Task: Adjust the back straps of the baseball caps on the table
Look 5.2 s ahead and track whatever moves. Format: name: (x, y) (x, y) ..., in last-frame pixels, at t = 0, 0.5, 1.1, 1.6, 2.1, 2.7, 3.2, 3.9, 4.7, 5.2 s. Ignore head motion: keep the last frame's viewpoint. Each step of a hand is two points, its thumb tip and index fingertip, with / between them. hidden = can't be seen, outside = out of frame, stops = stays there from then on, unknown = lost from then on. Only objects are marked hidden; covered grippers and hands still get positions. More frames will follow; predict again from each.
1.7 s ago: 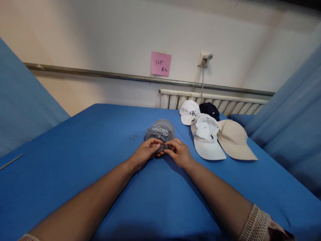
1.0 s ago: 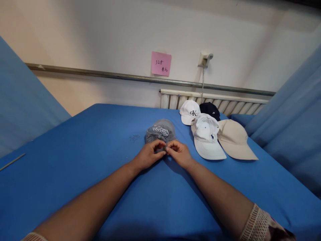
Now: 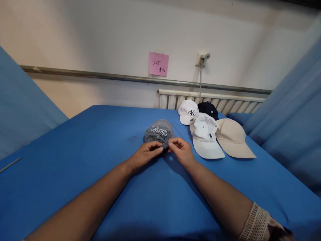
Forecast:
left hand: (164, 150)/(166, 150) (161, 147)/(161, 150) (158, 141)/(159, 139) (153, 154)/(155, 152) (154, 147)/(159, 143) (163, 150)/(164, 144) (160, 147)/(161, 146) (161, 146)/(159, 146) (163, 149)/(159, 151) (164, 148)/(162, 150)
right hand: (169, 144)/(169, 144) (162, 153)/(158, 143) (165, 146)/(163, 147) (166, 145)/(165, 147) (165, 147)/(165, 145) (166, 148)/(165, 146) (164, 151)/(162, 146) (162, 153)/(164, 149) (163, 153)/(162, 148) (163, 153)/(162, 148)

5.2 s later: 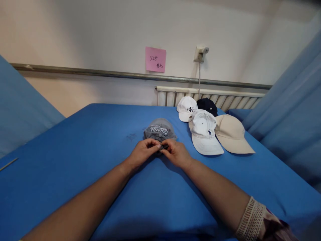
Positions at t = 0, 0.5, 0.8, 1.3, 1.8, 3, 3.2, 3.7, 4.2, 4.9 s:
left hand: (162, 146)/(160, 148) (161, 148)/(157, 151) (162, 147)/(159, 149) (161, 147)/(159, 147) (161, 147)/(158, 145) (165, 150)/(162, 151) (165, 149)/(161, 152) (165, 151)/(161, 153) (166, 152)/(161, 153) (160, 152)/(162, 148)
right hand: (162, 151)/(160, 146) (162, 152)/(159, 147) (162, 152)/(159, 147) (161, 151)/(160, 146) (161, 150)/(161, 146) (163, 145)/(164, 144) (164, 143)/(166, 143) (163, 144)/(165, 145) (164, 143)/(166, 144) (174, 147)/(163, 141)

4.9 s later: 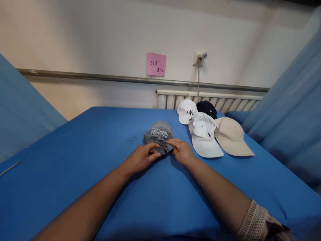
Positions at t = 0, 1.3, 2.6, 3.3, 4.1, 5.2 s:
gray baseball cap with white script: (159, 137) (158, 143) (149, 155) (159, 161) (161, 163) (160, 158)
left hand: (161, 154)/(162, 150) (146, 139)/(144, 137) (155, 130)/(158, 127) (152, 133)/(155, 131) (148, 150)/(147, 153) (151, 129)/(151, 126)
right hand: (174, 150)/(164, 144) (167, 150)/(169, 151) (183, 133)/(181, 129) (169, 143)/(170, 143) (170, 144)/(171, 146) (171, 140)/(172, 142)

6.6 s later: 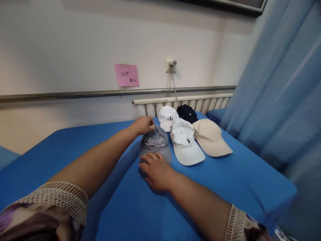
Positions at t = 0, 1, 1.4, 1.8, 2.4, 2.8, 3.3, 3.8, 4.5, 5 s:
gray baseball cap with white script: (155, 146) (159, 139) (157, 142) (157, 142) (157, 142) (157, 142) (157, 142) (157, 142) (157, 142) (155, 139)
left hand: (154, 127)/(154, 126) (155, 122)/(155, 122) (144, 170)/(146, 172) (140, 177)/(143, 180) (122, 169)/(126, 163) (82, 162)/outside (110, 134)/(78, 115) (109, 135)/(80, 117) (132, 154)/(133, 145) (135, 168)/(138, 163)
right hand: (146, 178)/(140, 169) (155, 162)/(151, 154) (144, 175)/(143, 175) (145, 179)/(142, 181) (155, 162)/(150, 142) (158, 145)/(186, 119) (162, 128)/(170, 103) (160, 129)/(166, 106) (156, 143)/(151, 132) (164, 151)/(158, 141)

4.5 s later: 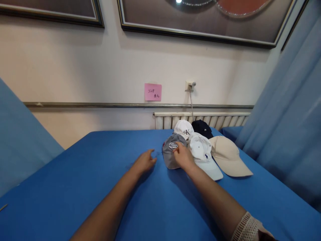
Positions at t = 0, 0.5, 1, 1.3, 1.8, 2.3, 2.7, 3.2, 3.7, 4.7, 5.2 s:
gray baseball cap with white script: (173, 151) (173, 148) (149, 166) (153, 175) (161, 173) (164, 171) stops
left hand: (155, 159)/(155, 150) (156, 172)/(159, 169) (124, 163)/(125, 161) (132, 166)/(132, 166) (148, 180)/(147, 178) (154, 183)/(156, 176) (155, 184)/(156, 178) (155, 186)/(158, 179) stops
right hand: (177, 151)/(173, 141) (182, 160)/(177, 150) (174, 161)/(173, 160) (179, 165)/(179, 156) (159, 188)/(152, 174) (160, 178)/(158, 174) (158, 178)/(162, 175) (155, 184)/(158, 181) (155, 181)/(158, 180) (157, 187)/(153, 174) (159, 187)/(153, 176)

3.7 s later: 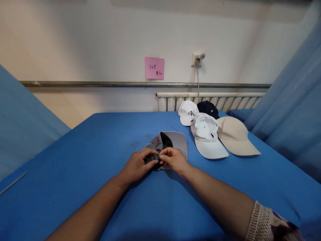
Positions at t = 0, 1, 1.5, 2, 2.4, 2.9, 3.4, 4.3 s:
gray baseball cap with white script: (166, 147) (167, 146) (167, 147) (167, 147) (167, 147) (167, 147) (164, 149) (156, 150)
left hand: (157, 161)/(159, 155) (156, 157)/(159, 155) (158, 159)/(160, 156) (159, 161)/(165, 157) (157, 160)/(157, 156) (157, 160)/(156, 161) (148, 151)/(149, 151) (123, 142)/(122, 141)
right hand: (157, 156)/(159, 156) (158, 162)/(155, 151) (160, 162)/(155, 152) (162, 161)/(157, 151) (160, 161)/(156, 152) (161, 160)/(156, 153) (159, 159)/(157, 154) (176, 146)/(180, 137)

